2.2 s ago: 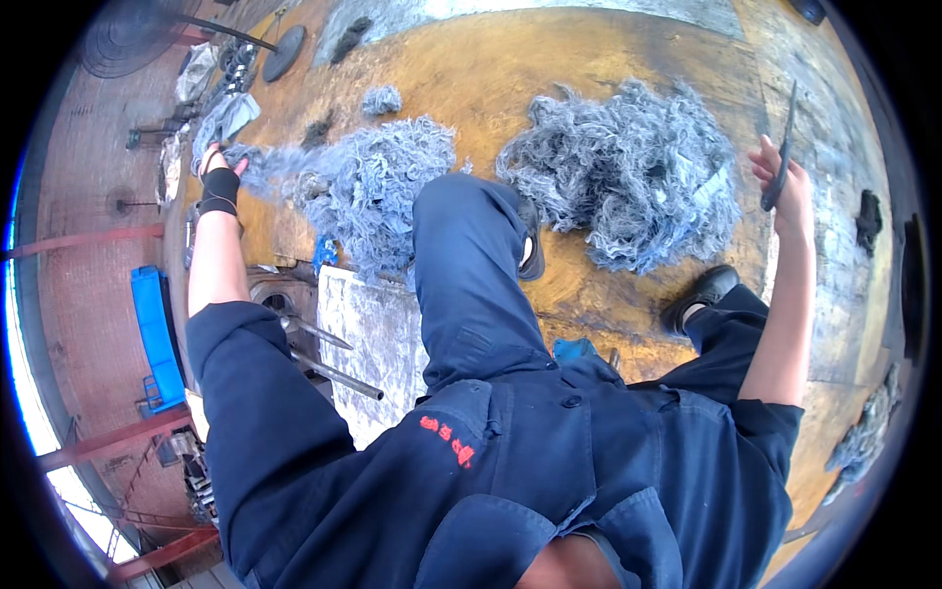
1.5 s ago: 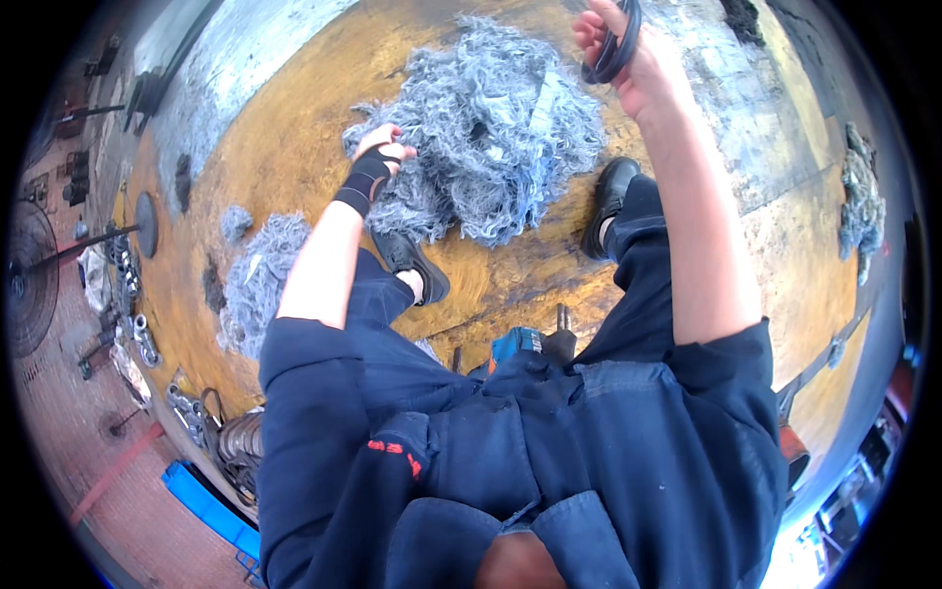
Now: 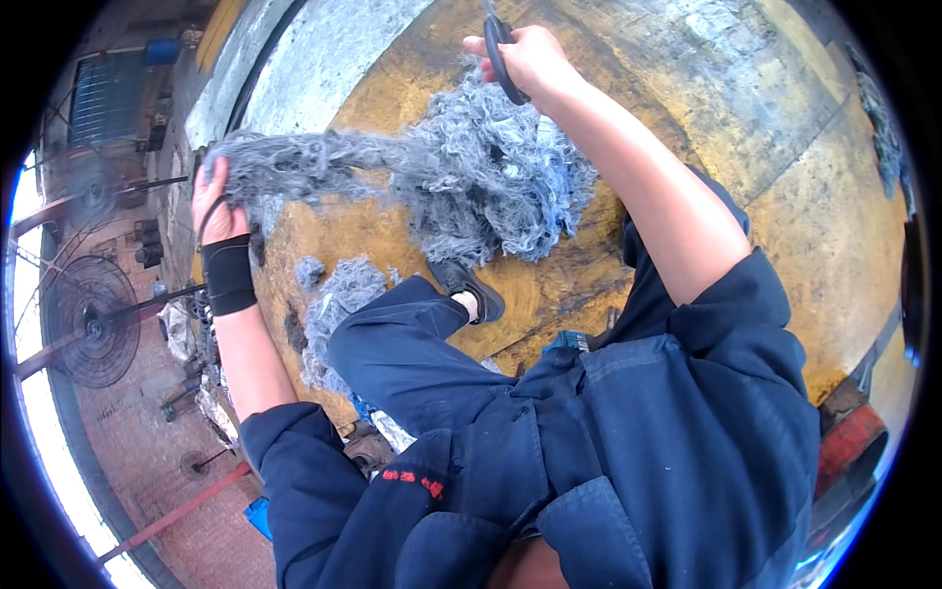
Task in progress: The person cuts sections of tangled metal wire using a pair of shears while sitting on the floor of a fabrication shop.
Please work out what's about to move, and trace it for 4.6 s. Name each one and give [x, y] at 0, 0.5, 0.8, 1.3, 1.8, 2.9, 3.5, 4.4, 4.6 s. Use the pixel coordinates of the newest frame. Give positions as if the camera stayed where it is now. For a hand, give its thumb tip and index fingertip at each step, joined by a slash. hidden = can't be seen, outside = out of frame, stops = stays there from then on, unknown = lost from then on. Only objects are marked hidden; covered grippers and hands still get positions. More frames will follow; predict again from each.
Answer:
black-handled shears: [497, 44] [501, 52] [501, 70] [489, 88] [487, 63] [428, 43] [443, 61] [381, 140] [402, 108]
tangled gray strand clump: [294, 166] [363, 186] [430, 182] [440, 187] [362, 187] [288, 93] [397, 89] [230, 150] [383, 253]
left hand: [219, 158]/[224, 149] [307, 177]/[320, 167] [419, 191]/[407, 186] [438, 199]/[432, 202] [300, 178]/[314, 165] [186, 91]/[207, 67] [458, 137]/[436, 95] [249, 153]/[243, 135] [358, 268]/[364, 237]
right hand: [468, 46]/[490, 62] [469, 50]/[489, 69] [466, 76]/[491, 96] [458, 100]/[486, 119] [464, 74]/[500, 94] [406, 39]/[388, 65] [400, 98]/[398, 90] [371, 178]/[384, 175] [395, 141]/[395, 141]

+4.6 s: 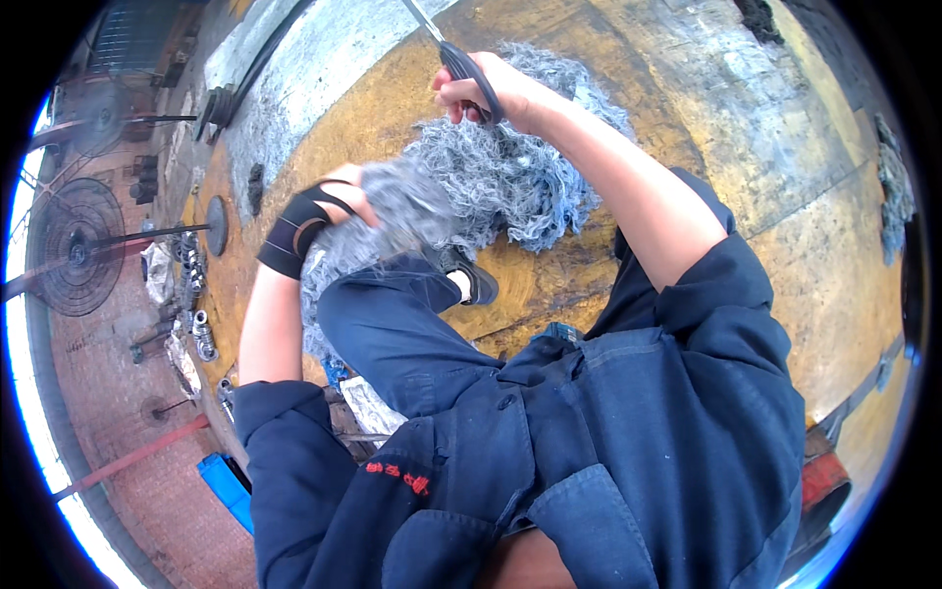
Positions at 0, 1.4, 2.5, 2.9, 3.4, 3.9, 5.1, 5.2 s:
black-handled shears: [456, 66] [425, 107] [415, 148] [458, 90] [447, 98] [439, 130] [560, 59] [565, 50]
tangled gray strand clump: [397, 209] [300, 158] [290, 207] [337, 284] [270, 186] [352, 187] [253, 329] hidden
left hand: [370, 218]/[381, 190] [297, 196]/[303, 177] [288, 215]/[281, 202] [336, 300]/[341, 269] [304, 192]/[298, 181] [364, 196]/[357, 178] [251, 330]/[238, 329] [250, 332]/[232, 331]
right hand: [442, 96]/[440, 97] [407, 146]/[415, 145] [406, 184]/[421, 180] [434, 121]/[448, 115] [430, 133]/[440, 130] [427, 168]/[437, 160] [532, 46]/[544, 59] [538, 38]/[550, 51]

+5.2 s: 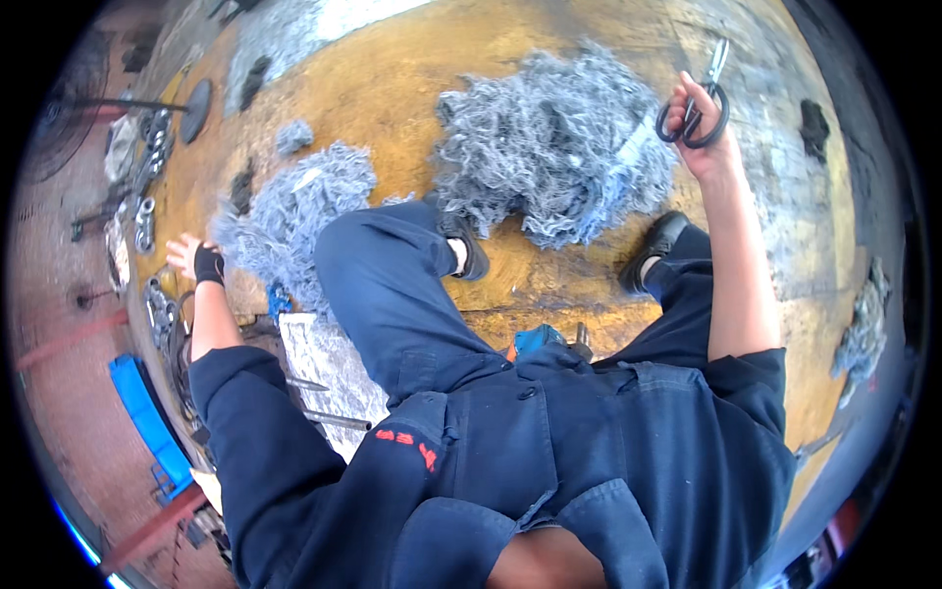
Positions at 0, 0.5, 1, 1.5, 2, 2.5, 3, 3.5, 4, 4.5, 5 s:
black-handled shears: [699, 100] [750, 112] [745, 118] [706, 113] [675, 82] [624, 43] [669, 69] [630, 106] [601, 81] [674, 81] [771, 116]
tangled gray strand clump: hidden hidden hidden [486, 138] [515, 34] outside [602, 58] [566, 64] [563, 66] [580, 76] [696, 93]
left hand: [207, 241]/[186, 235] [391, 115]/[373, 100] [535, 152]/[489, 111] [501, 168]/[474, 147] outside outside [499, 28]/[515, 44] [566, 58]/[562, 66] [569, 66]/[572, 73] [520, 49]/[526, 48] [417, 44]/[423, 43]
right hand: [685, 77]/[683, 91] [756, 74]/[747, 94] [734, 89]/[732, 102] [686, 92]/[682, 108] [652, 74]/[654, 84] [581, 66]/[622, 44] [640, 57]/[635, 70] [600, 86]/[610, 96] [575, 88]/[600, 90] [645, 72]/[652, 79] [765, 94]/[765, 100]

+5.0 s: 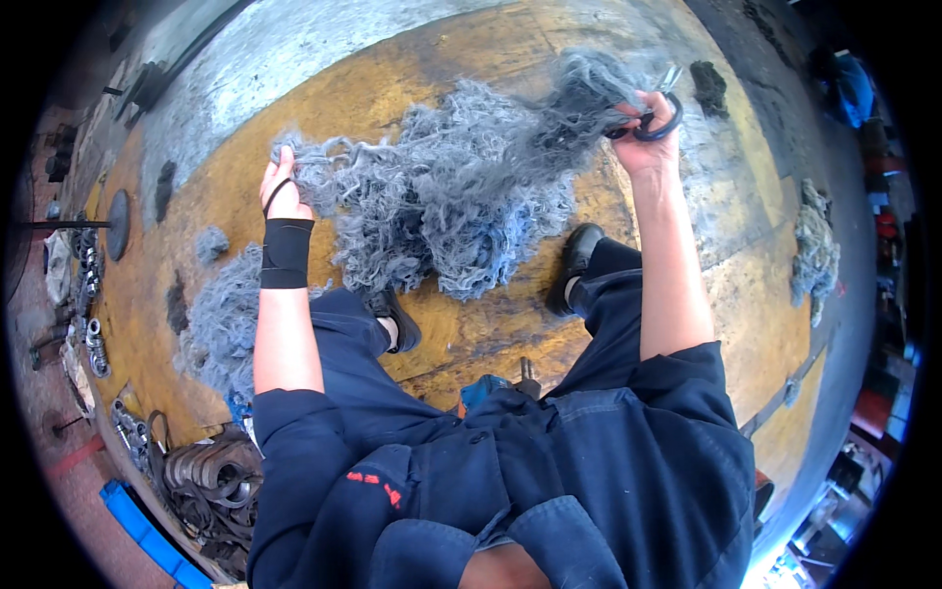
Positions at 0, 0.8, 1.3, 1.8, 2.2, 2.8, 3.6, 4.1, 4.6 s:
black-handled shears: [652, 112] [552, 79] [503, 115] [409, 168] [488, 159] [584, 111] [592, 107] [591, 114] [586, 105]
tangled gray strand clump: [567, 118] [462, 111] [401, 113] [302, 124] [292, 173] [149, 335] hidden hidden hidden
left hand: [291, 147]/[297, 142] [472, 177]/[470, 137] [409, 122]/[412, 103] [262, 112]/[289, 90] [222, 157]/[238, 146] [144, 328]/[138, 330] [192, 311]/[187, 315] [449, 223]/[442, 160] [433, 173]/[440, 160]
right hand: [640, 92]/[643, 96] [529, 85]/[523, 88] [468, 101]/[467, 105] [390, 157]/[388, 175] [462, 179]/[479, 177] [562, 110]/[571, 117] [563, 98]/[568, 107] [561, 112]/[565, 119] [567, 100]/[573, 108]

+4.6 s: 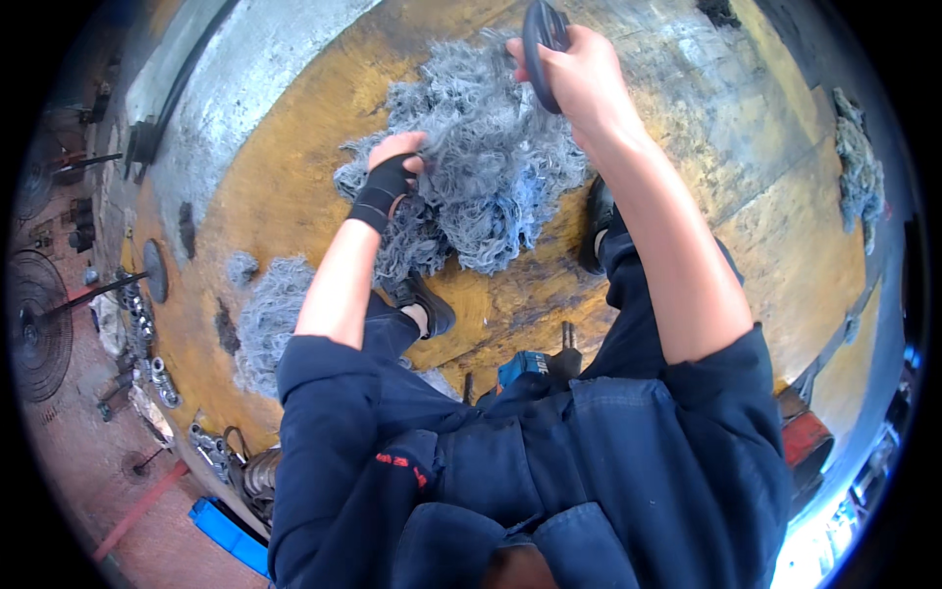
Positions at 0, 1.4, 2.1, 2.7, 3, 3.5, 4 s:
black-handled shears: [542, 41] [567, 19] [729, 68] [745, 76] [599, 66] [559, 43] [458, 143]
tangled gray strand clump: [474, 125] [465, 74] [616, 42] [657, 19] [479, 74] [474, 134] [409, 196]
left hand: [417, 156]/[422, 139] [458, 183]/[457, 155] [329, 204]/[334, 203] [381, 183]/[320, 143] [483, 204]/[440, 122] [398, 180]/[399, 147] [356, 168]/[337, 140]
right hand: [514, 43]/[530, 48] outside [720, 28]/[704, 13] [724, 21]/[697, 4] [566, 8]/[525, 11] [550, 72]/[571, 60] [450, 196]/[424, 172]

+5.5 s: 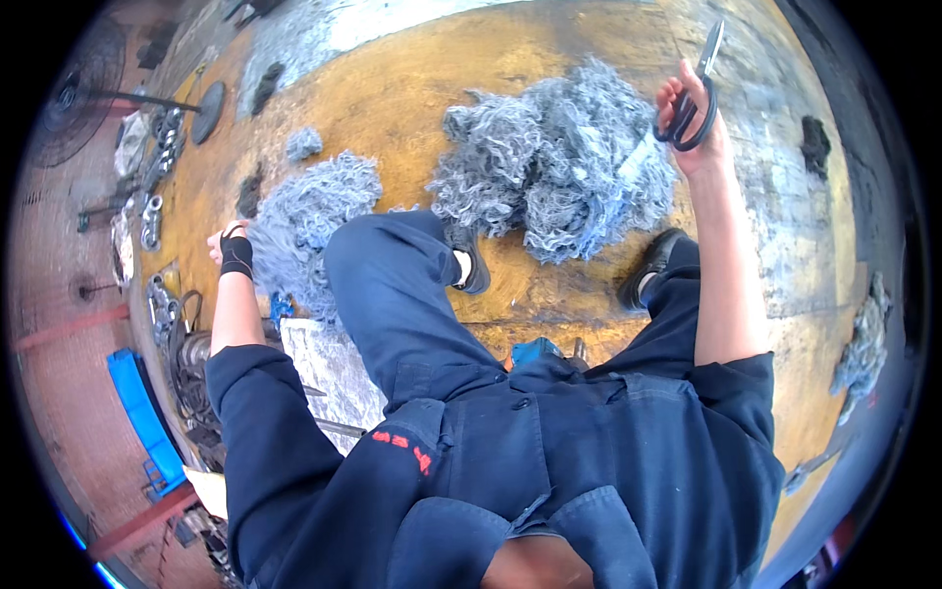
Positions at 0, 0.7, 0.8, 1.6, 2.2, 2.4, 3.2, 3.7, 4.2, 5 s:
black-handled shears: [695, 96] [679, 110] [680, 109] [669, 87] [651, 80] [632, 88] [634, 106] [686, 103] [684, 127] [654, 101]
tangled gray strand clump: hidden hidden hidden outside [569, 51] [551, 68] [310, 148] hidden hidden hidden
tangled gray strand clump: hidden hidden hidden hidden hidden hidden hidden hidden [502, 131] [545, 46]
left hand: [248, 221]/[217, 239] [512, 165]/[523, 140] [511, 163]/[521, 144] outside outside [515, 25]/[519, 17] [307, 145]/[291, 126] [313, 148]/[294, 147] [525, 151]/[480, 141] [486, 29]/[492, 29]
right hand: [685, 66]/[677, 84] [671, 81]/[656, 102] [671, 81]/[655, 102] [650, 69]/[645, 82] [634, 77]/[612, 72] [601, 100]/[587, 98] [614, 97]/[616, 108] [681, 71]/[672, 101] [672, 111]/[667, 124] [623, 93]/[632, 103]

